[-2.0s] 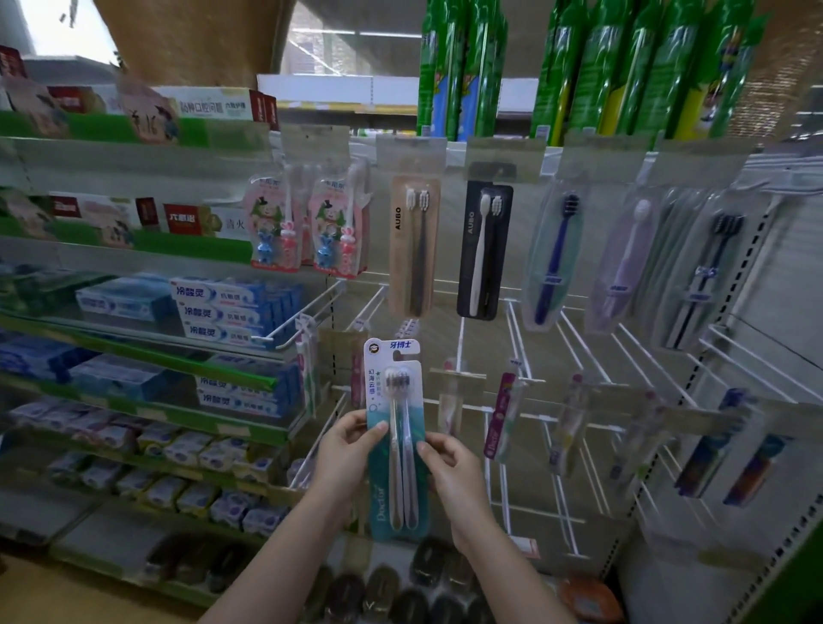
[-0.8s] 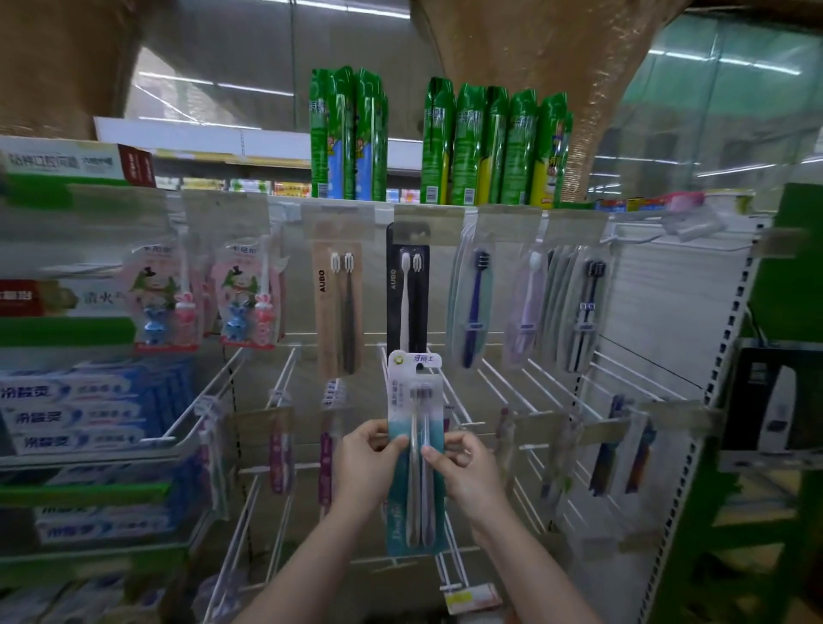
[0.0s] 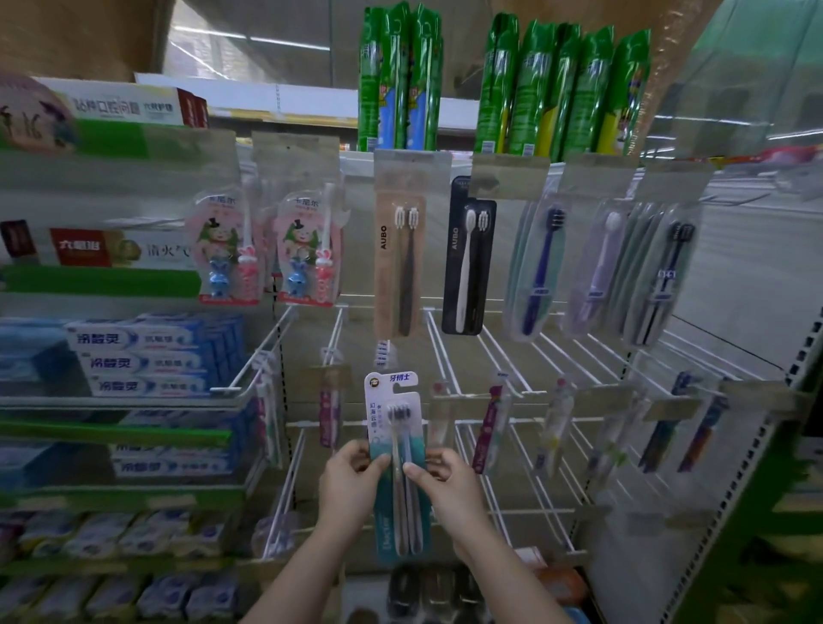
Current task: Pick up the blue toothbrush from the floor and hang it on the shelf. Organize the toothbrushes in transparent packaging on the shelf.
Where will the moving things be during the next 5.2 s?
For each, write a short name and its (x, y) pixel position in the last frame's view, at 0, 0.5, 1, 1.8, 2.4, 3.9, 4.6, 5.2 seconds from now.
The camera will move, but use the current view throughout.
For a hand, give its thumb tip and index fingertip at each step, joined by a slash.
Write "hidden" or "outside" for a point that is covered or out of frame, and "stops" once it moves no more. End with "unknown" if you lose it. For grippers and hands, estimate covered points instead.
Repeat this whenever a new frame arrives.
teal and white twin toothbrush pack: (397, 464) (406, 460) (419, 458) (411, 449) (419, 440) (422, 451) (440, 442) (451, 437)
clear pack with pale pink toothbrush: (438, 414) (438, 414) (449, 429) (446, 435) (449, 424) (464, 454) (483, 464) (484, 469)
left hand: (388, 458)/(387, 452) (394, 456)/(395, 452) (409, 453)/(410, 449) (400, 445)/(403, 441) (409, 439)/(409, 433) (413, 448)/(414, 438) (430, 437)/(432, 429) (438, 462)/(435, 454)
right hand: (405, 464)/(414, 451) (422, 459)/(424, 452) (446, 443)/(454, 438) (442, 419)/(443, 415) (457, 421)/(455, 415) (469, 458)/(467, 447) (488, 461)/(489, 448) (484, 468)/(487, 463)

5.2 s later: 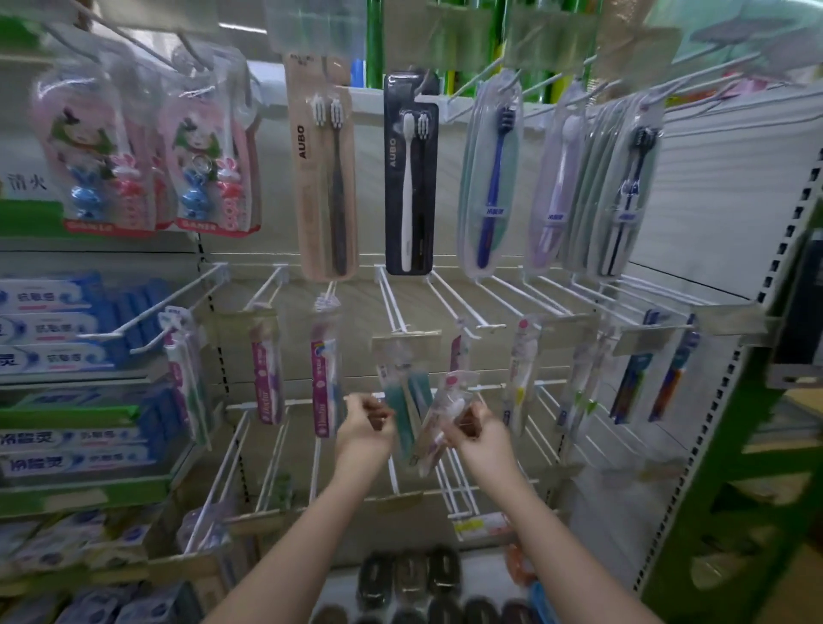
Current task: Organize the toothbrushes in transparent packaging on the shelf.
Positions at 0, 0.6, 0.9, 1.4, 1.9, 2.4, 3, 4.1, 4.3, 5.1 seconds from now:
clear pack with pale pink toothbrush: (441, 422) (500, 397) (517, 399) (547, 410) (526, 396) (517, 399) (506, 413) (499, 405) (473, 415) (490, 409)
magenta toothbrush pack: (459, 350) (459, 350) (459, 350) (459, 350) (459, 350) (468, 371) (459, 359) (479, 361) (483, 361) hidden
left hand: (389, 420)/(384, 410) (486, 414)/(496, 411) (505, 422)/(514, 414) (543, 428)/(546, 420) (473, 393)/(481, 382) (468, 356)/(449, 350) (444, 395)/(456, 385) (490, 409)/(498, 399) (462, 418)/(467, 402) (477, 419)/(486, 408)
right hand: (441, 421)/(445, 417) (499, 400)/(502, 389) (514, 407)/(523, 392) (556, 420)/(552, 403) (532, 410)/(536, 399) (527, 412)/(527, 398) (514, 420)/(512, 406) (546, 418)/(530, 400) (514, 432)/(497, 414) (497, 418)/(494, 399)

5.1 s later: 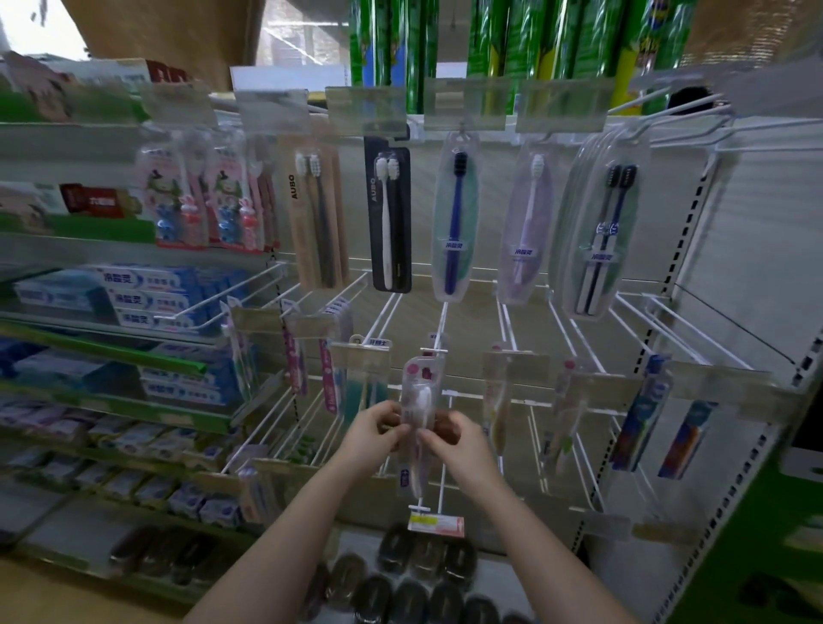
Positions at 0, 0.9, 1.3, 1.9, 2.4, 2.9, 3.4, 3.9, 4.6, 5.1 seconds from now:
clear pack with pale pink toothbrush: (418, 422) (460, 421) (452, 415) (450, 425) (451, 429) (432, 424) (422, 402) (433, 397) stops
magenta toothbrush pack: hidden (425, 382) (434, 393) (431, 399) (397, 407) (381, 416) (390, 411) (388, 410) (399, 427) (297, 407)
left hand: (408, 428)/(415, 420) (413, 382)/(414, 367) (428, 373)/(431, 369) (433, 379)/(440, 372) (382, 402)/(388, 395) (373, 407)/(376, 400) (379, 405)/(387, 396) (381, 400)/(387, 394) (390, 421)/(394, 412) (285, 403)/(291, 388)
right hand: (420, 431)/(421, 414) (465, 427)/(464, 424) (456, 422)/(458, 418) (452, 433)/(449, 428) (456, 431)/(456, 432) (435, 421)/(434, 422) (425, 402)/(424, 400) (434, 395)/(435, 397) (409, 429)/(405, 420) (306, 403)/(301, 398)

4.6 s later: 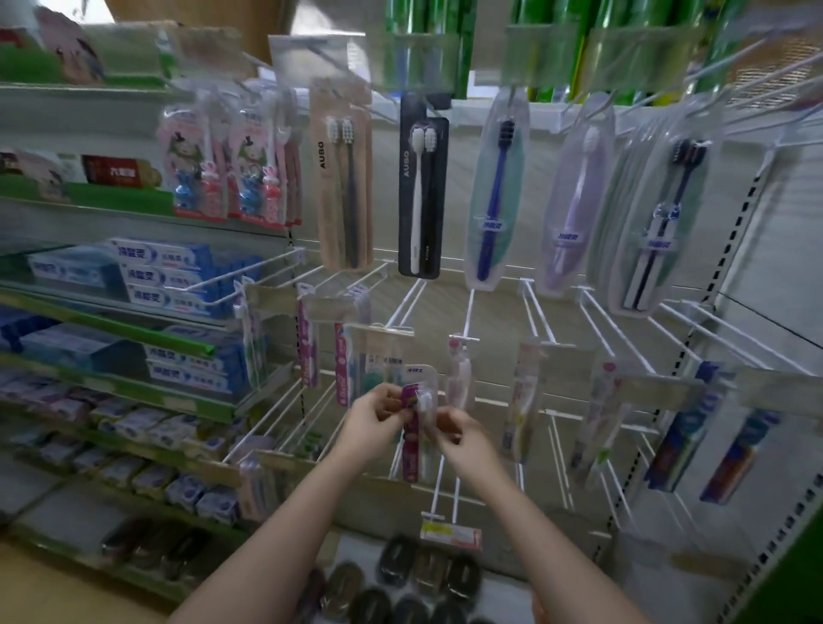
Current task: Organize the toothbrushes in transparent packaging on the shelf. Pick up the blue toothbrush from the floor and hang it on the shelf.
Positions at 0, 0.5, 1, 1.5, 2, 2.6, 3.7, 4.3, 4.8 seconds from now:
magenta toothbrush pack: (418, 422) (311, 392) (254, 383) (229, 355) (226, 354) (223, 333) hidden hidden hidden
left hand: (408, 415)/(413, 405) (296, 386)/(304, 370) (251, 376)/(251, 365) (226, 343)/(227, 337) (219, 341)/(222, 338) (222, 340)/(210, 339) (461, 481)/(456, 472) outside outside
right hand: (428, 425)/(424, 416) (319, 386)/(314, 382) (264, 371)/(259, 366) (233, 342)/(234, 349) (230, 340)/(234, 344) (255, 349)/(258, 346) (472, 486)/(464, 477) outside outside

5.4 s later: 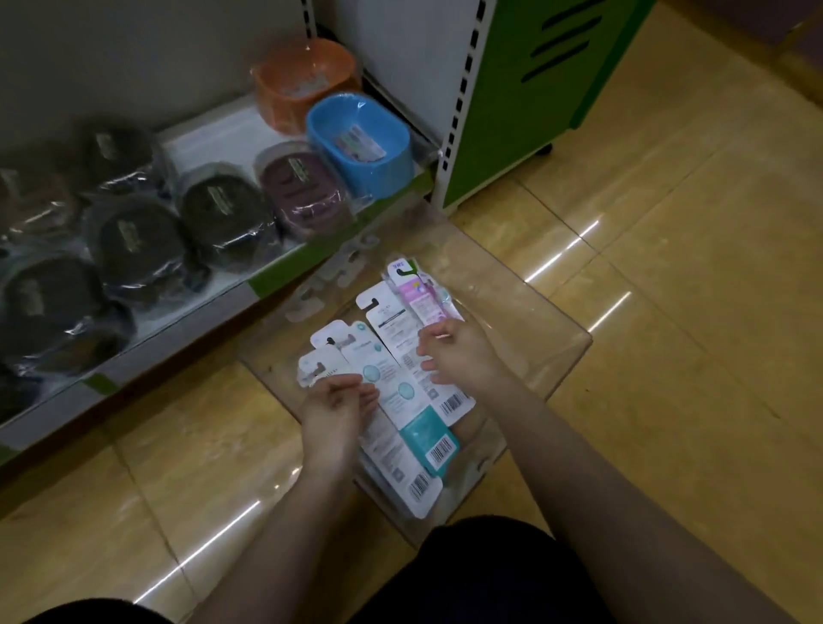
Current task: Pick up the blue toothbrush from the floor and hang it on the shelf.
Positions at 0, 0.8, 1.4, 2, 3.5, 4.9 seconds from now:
teal and white twin toothbrush pack: (399, 401) (384, 389) (383, 356) (392, 262) hidden hidden
left hand: (357, 385)/(363, 379) (384, 388)/(382, 381) (368, 356)/(364, 352) (362, 270)/(365, 258) unknown
right hand: (421, 333)/(416, 335) (392, 387)/(410, 415) (397, 355)/(409, 357) (421, 285)/(425, 279) unknown

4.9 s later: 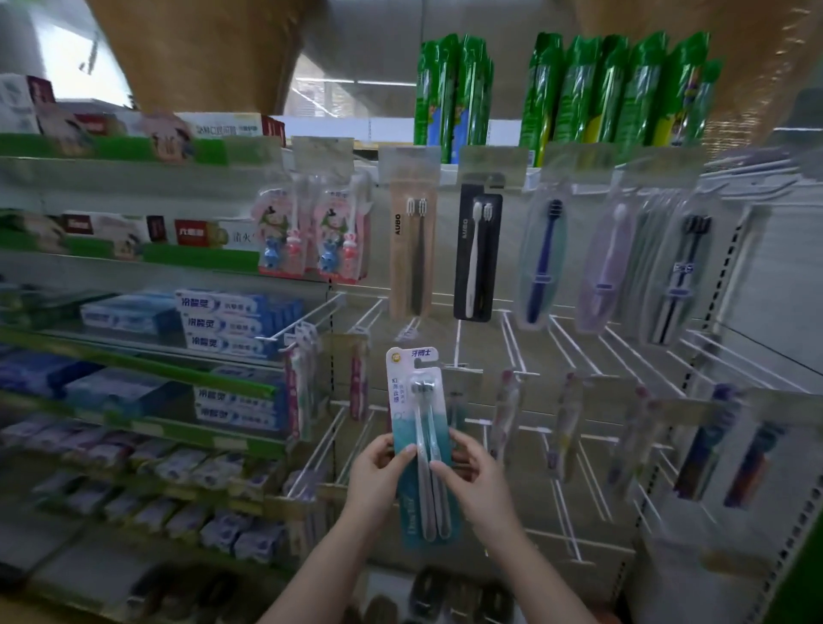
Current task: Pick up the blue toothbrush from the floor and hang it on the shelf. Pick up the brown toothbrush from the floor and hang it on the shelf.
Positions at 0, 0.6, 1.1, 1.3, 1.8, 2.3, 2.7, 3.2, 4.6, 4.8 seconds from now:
teal and white twin toothbrush pack: (422, 444) (420, 434) (447, 429) (449, 430) (449, 423) (449, 423) (449, 423) hidden hidden hidden
left hand: (414, 447)/(417, 441) (413, 437)/(414, 430) (437, 427)/(439, 421) (438, 430)/(441, 424) (438, 443)/(428, 428) (482, 508)/(489, 514) (544, 612)/(554, 623) outside outside outside
right hand: (430, 461)/(442, 427) (425, 450)/(437, 426) (448, 443)/(462, 424) (450, 446)/(462, 428) (469, 466)/(479, 443) (553, 537)/(552, 533) outside outside outside outside

